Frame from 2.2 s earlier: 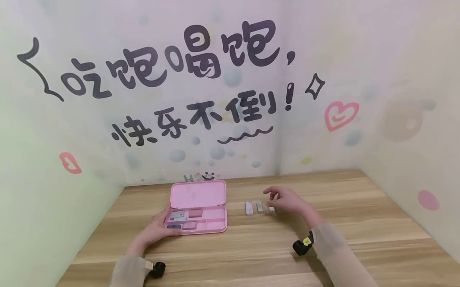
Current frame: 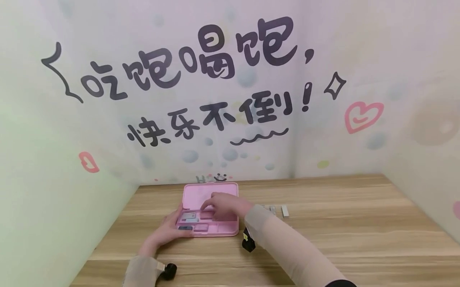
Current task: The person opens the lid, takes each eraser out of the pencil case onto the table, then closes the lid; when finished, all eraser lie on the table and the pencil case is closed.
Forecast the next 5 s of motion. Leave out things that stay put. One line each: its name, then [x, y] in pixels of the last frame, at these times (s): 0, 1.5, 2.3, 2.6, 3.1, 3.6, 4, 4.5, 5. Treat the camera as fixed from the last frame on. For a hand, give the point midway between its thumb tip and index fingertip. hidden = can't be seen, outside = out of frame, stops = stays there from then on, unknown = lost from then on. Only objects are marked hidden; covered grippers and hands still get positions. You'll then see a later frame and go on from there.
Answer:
dark pink eraser: [206, 215] [212, 212] [231, 209] [239, 207] [255, 204] [270, 202] [283, 204] [294, 206] [297, 208]
right hand: [208, 214] [211, 212] [229, 208] [237, 208] [252, 205] [269, 203] [281, 205] [293, 208] [296, 209]

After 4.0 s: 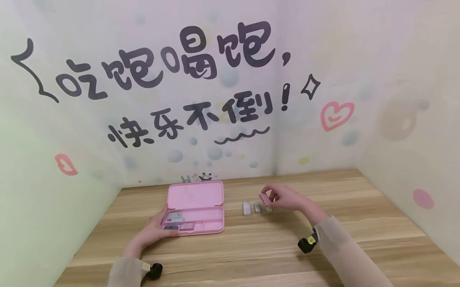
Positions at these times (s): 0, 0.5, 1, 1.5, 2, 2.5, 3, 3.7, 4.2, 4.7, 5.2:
dark pink eraser: [265, 199] [276, 201] [279, 203] stops
right hand: [264, 200] [275, 202] [278, 204] [278, 206] [277, 206] [277, 206] [273, 203] [231, 206] [202, 212] [190, 219] [187, 226]

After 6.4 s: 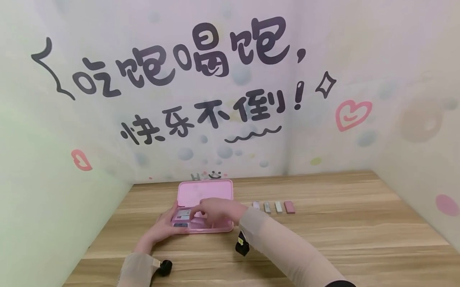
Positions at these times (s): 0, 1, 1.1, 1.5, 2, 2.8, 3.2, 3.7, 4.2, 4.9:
lilac-pink eraser: [198, 222] [217, 206] [220, 206] [232, 205] [246, 209] [255, 217] [257, 222] [258, 224] stops
right hand: [199, 221] [217, 207] [219, 206] [231, 205] [244, 210] [253, 220] [254, 223] stops

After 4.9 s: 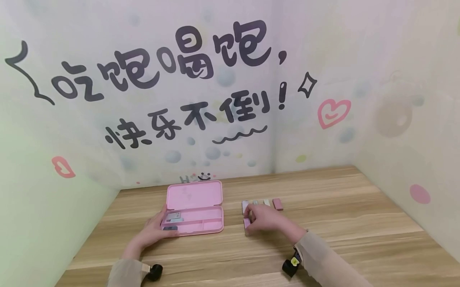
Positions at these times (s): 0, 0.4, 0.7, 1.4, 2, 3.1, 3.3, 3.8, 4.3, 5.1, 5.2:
light blue eraser: [177, 220] [177, 220] [177, 220] [177, 220] [177, 220] [178, 218] [180, 218] [187, 210] [205, 207] [228, 205] [231, 206]
right hand: [245, 224] [231, 216] [212, 214] [185, 212] [178, 215] [177, 217] [179, 216] [188, 209] [205, 206] [228, 206] [230, 207]

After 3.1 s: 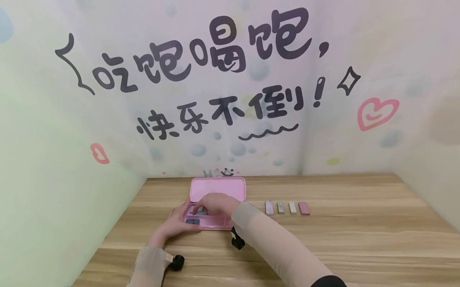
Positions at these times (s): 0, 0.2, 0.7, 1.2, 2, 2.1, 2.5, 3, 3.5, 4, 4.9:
light blue eraser: [201, 213] [203, 213] [211, 206] [228, 204] [252, 205] [255, 206] [267, 209] [279, 210] [283, 212] [284, 217] [284, 226]
right hand: [200, 211] [202, 211] [211, 205] [228, 203] [252, 205] [255, 206] [266, 210] [279, 211] [283, 214] [283, 218] [284, 226]

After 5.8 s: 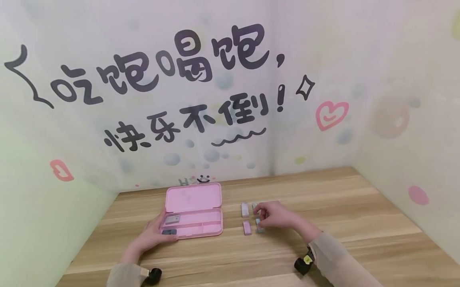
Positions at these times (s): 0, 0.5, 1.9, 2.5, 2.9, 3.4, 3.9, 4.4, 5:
dark blue-grey eraser: [169, 232] [169, 232] [169, 232] [168, 232] [169, 232] [171, 231] [179, 223] [193, 214] [209, 214]
right hand: [254, 220] [215, 214] [171, 228] [168, 231] [168, 232] [170, 233] [180, 222] [193, 213] [210, 213]

